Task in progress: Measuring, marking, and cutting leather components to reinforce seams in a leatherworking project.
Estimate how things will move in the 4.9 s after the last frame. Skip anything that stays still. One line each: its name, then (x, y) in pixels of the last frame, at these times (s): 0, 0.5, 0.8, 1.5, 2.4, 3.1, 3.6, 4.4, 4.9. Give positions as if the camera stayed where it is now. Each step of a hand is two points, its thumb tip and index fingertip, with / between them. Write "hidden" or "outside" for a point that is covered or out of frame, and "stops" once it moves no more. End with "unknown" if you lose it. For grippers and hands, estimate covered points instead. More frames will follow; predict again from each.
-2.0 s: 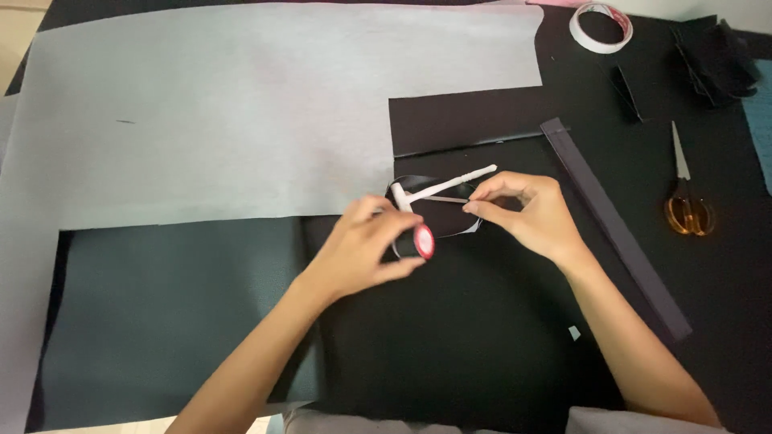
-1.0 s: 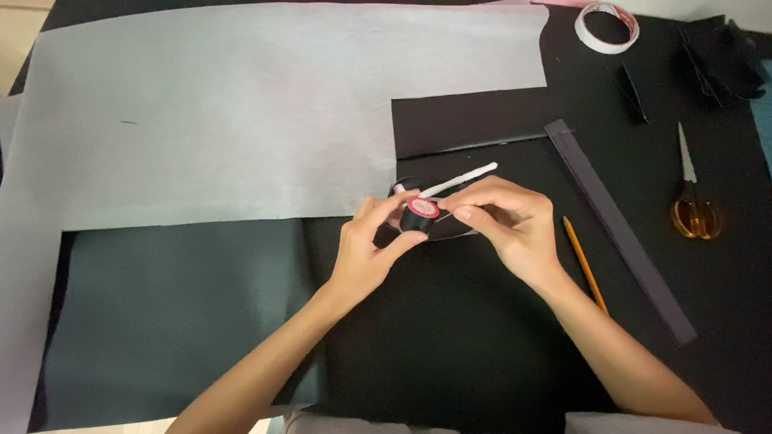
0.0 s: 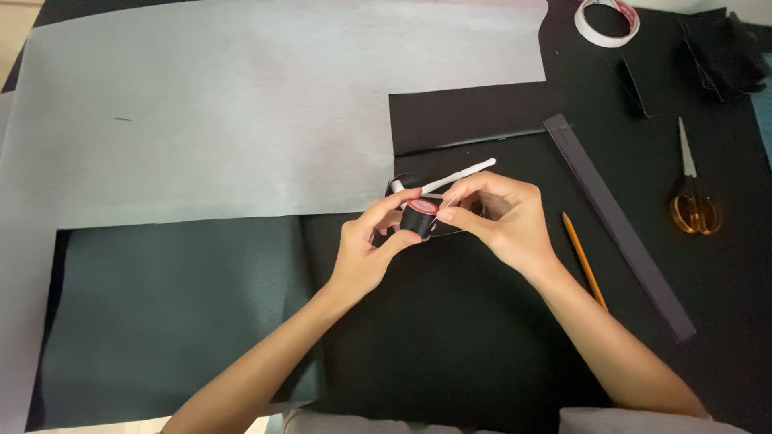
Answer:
black thread spool with red label: (419, 217) (421, 221) (419, 222) (434, 203) (443, 207) stops
amber-handled scissors: (691, 188) (691, 188) (691, 188) (691, 188) (691, 188) (691, 188) (693, 181) (730, 179) (730, 179)
left hand: (422, 237)/(414, 190) (424, 243)/(417, 197) (422, 242)/(417, 197) (434, 248)/(409, 177) (378, 213)/(390, 217) (362, 208)/(387, 206) (363, 210)/(386, 204) (374, 214)/(386, 212) (378, 211)/(381, 218)
right hand: (439, 214)/(439, 203) (443, 216)/(444, 219) (438, 221)/(443, 224) (434, 225)/(437, 189) (568, 188)/(550, 167) (724, 197)/(718, 192) (674, 185)/(697, 179) (517, 224)/(522, 217) (481, 197)/(481, 194)

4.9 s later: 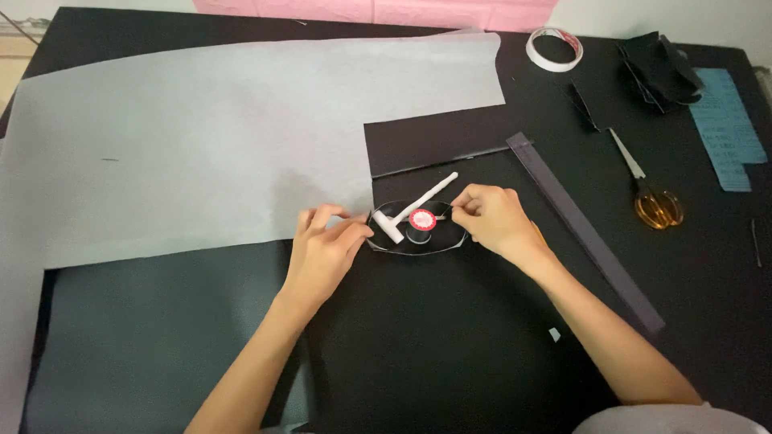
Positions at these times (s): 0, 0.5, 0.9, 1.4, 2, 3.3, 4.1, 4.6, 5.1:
black thread spool with red label: (421, 224) (505, 202) (599, 206) (604, 201) (613, 193) (638, 175) (638, 175) (589, 164) (528, 167)
oval black and grey leather pouch: (416, 234) (497, 211) (599, 210) (601, 206) (613, 198) (631, 181) (628, 176) (580, 169) (521, 172)
small white mallet: (414, 205) (508, 175) (617, 191) (612, 189) (621, 184) (657, 180) (657, 180) (605, 148) (532, 133)
slim metal stitching chisel: (439, 217) (531, 201) (620, 220) (618, 219) (627, 212) (647, 194) (647, 194) (613, 173) (550, 166)
amber-handled scissors: (645, 188) (645, 188) (645, 188) (645, 188) (645, 188) (770, 145) (588, 222) stops
left hand: (361, 231)/(364, 237) (450, 186)/(445, 194) (517, 202)/(546, 184) (365, 330)/(374, 319) (314, 331)/(321, 319) (317, 327)/(325, 314) (392, 311)/(398, 304) (495, 203)/(490, 207) (490, 181)/(501, 158)
right hand: (455, 212)/(455, 209) (549, 200)/(548, 194) (655, 229)/(651, 231) (650, 182)/(649, 172) (632, 173)/(635, 176) outside (630, 208)/(644, 202) (607, 205)/(614, 197) (558, 196)/(559, 191)

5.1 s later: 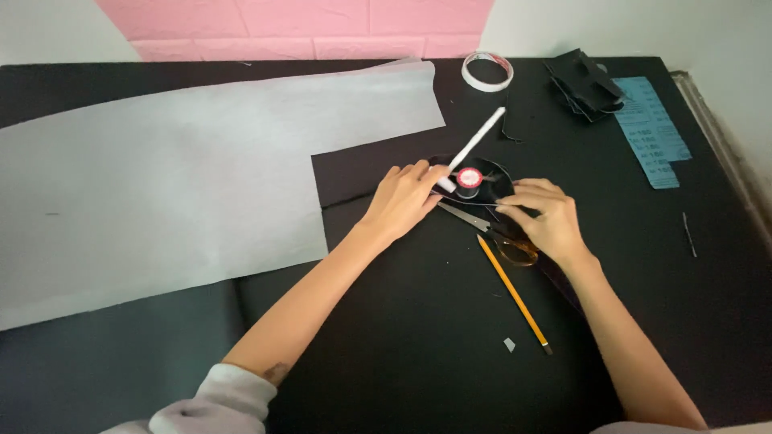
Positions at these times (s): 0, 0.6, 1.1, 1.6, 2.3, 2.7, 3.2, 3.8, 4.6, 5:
black thread spool with red label: (468, 181) (396, 222) (391, 231) (391, 231) (391, 231) (391, 231) (391, 231) (391, 231) (553, 178) (589, 162)
oval black and grey leather pouch: (470, 184) (396, 225) (392, 229) (390, 232) (396, 232) (390, 231) (392, 235) (394, 234) (545, 179) (583, 163)
small white mallet: (466, 149) (377, 196) (370, 208) (370, 208) (370, 208) (370, 208) (370, 208) (370, 208) (552, 157) (596, 146)
slim metal stitching chisel: (487, 178) (412, 214) (375, 226) (375, 226) (375, 226) (375, 226) (375, 226) (375, 226) (538, 189) (602, 174)
amber-handled scissors: (497, 234) (497, 234) (497, 234) (495, 212) (520, 223) stops
left hand: (436, 197)/(443, 174) (370, 252)/(361, 252) (365, 254)/(357, 262) (368, 262)/(358, 251) (347, 244)/(341, 252) (347, 232)/(327, 248) (358, 250)/(348, 252) (349, 229)/(347, 231) (474, 225)/(477, 234) (389, 305)/(396, 301)
right hand: (497, 206)/(498, 201) (424, 242)/(420, 237) (442, 231)/(429, 215) (479, 214)/(477, 202) (430, 241)/(425, 199) (432, 231)/(435, 201) (434, 248)/(425, 246) (419, 219)/(416, 208) (581, 177)/(574, 174) (630, 172)/(621, 171)

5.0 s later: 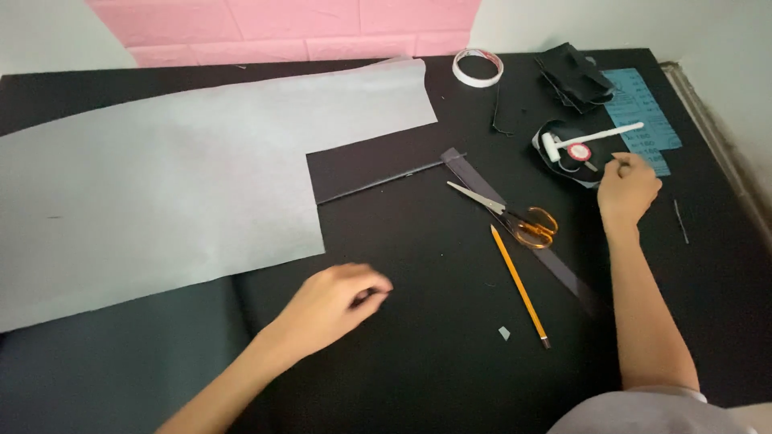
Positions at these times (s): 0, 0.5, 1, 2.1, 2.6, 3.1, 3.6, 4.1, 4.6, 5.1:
black thread spool with red label: (578, 154) (526, 163) stops
oval black and grey leather pouch: (572, 156) (577, 151) (577, 151) (528, 160) (527, 166) (521, 166) (383, 207) (376, 202) (365, 199) (363, 182)
small white mallet: (584, 139) (589, 140) (589, 140) (540, 151) (470, 141) stops
slim metal stitching chisel: (591, 166) (499, 192) stops
left hand: (381, 299)/(388, 295) (278, 348)/(288, 335) (281, 345)/(290, 334) (317, 342)/(324, 336) (320, 344)/(327, 341) (323, 327)/(335, 321) (337, 194)/(344, 194) (333, 204)/(338, 197) (328, 188)/(323, 175) (320, 173)/(309, 163)
right hand: (618, 163)/(610, 163) (643, 180)/(637, 160) (582, 189)/(592, 174) (549, 174)/(543, 175) (556, 151)/(553, 149) (548, 140)/(537, 143) (442, 167)/(418, 176) (426, 191)/(423, 191) (405, 186)/(407, 175) (401, 196)/(394, 178)

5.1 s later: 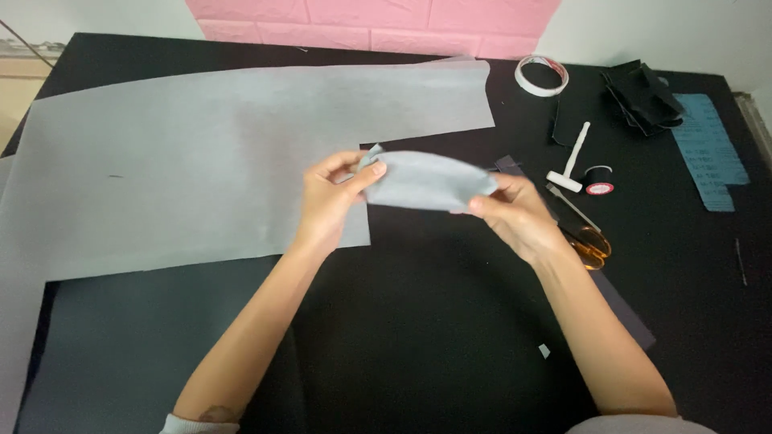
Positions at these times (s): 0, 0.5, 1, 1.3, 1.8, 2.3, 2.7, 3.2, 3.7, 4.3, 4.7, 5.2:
oval black and grey leather pouch: (428, 181) (431, 170) (423, 177) (426, 177) (433, 179) (431, 182) (431, 189) (434, 201) (432, 185) (428, 196) (432, 198) (428, 193)
left hand: (386, 167)/(373, 155) (390, 178)/(376, 149) (379, 179)/(380, 152) (377, 181)/(373, 152) (389, 183)/(386, 163) (379, 181)/(377, 159) (384, 178)/(394, 160) (386, 189)/(404, 169) (392, 199)/(394, 164) (378, 194)/(381, 177) (382, 201)/(402, 166) (384, 194)/(397, 169)
right hand: (464, 200)/(457, 181) (475, 180)/(481, 183) (449, 186)/(473, 202) (463, 179)/(480, 186) (459, 185)/(467, 183) (462, 184)/(472, 165) (471, 179)/(472, 179) (473, 173)/(458, 162) (466, 185)/(466, 165) (456, 205)/(454, 180) (458, 215)/(453, 182) (460, 197)/(457, 172)

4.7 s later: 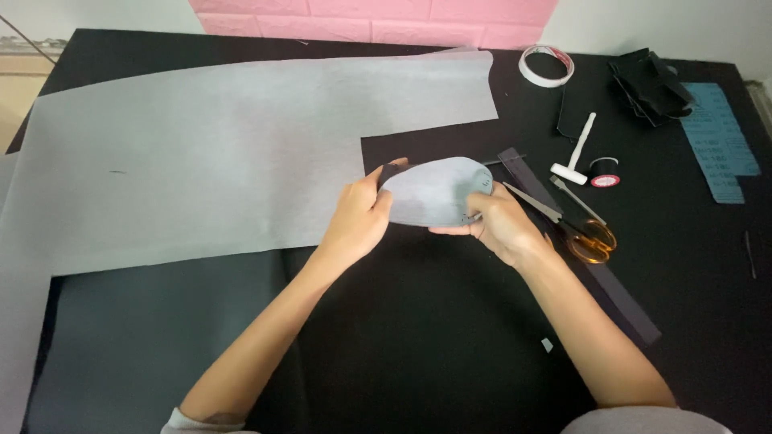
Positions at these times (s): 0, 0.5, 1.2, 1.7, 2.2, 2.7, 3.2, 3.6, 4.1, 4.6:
oval black and grey leather pouch: (434, 190) (430, 185) (435, 209) (428, 193) (436, 193) (434, 225) (434, 238) (436, 244) (430, 260) (426, 205)
left hand: (383, 194)/(403, 159) (386, 187)/(398, 161) (401, 182)/(430, 177) (404, 174)/(410, 150) (402, 184)/(406, 155) (420, 195)/(426, 190) (418, 188)/(427, 176) (410, 186)/(417, 169) (431, 193)/(433, 188) (397, 207)/(394, 191)
right hand: (461, 208)/(456, 175) (463, 190)/(460, 164) (461, 187)/(445, 175) (487, 186)/(452, 210) (467, 178)/(461, 165) (471, 187)/(451, 185) (464, 190)/(457, 179) (462, 185)/(456, 190) (444, 194)/(446, 214) (479, 185)/(470, 161)

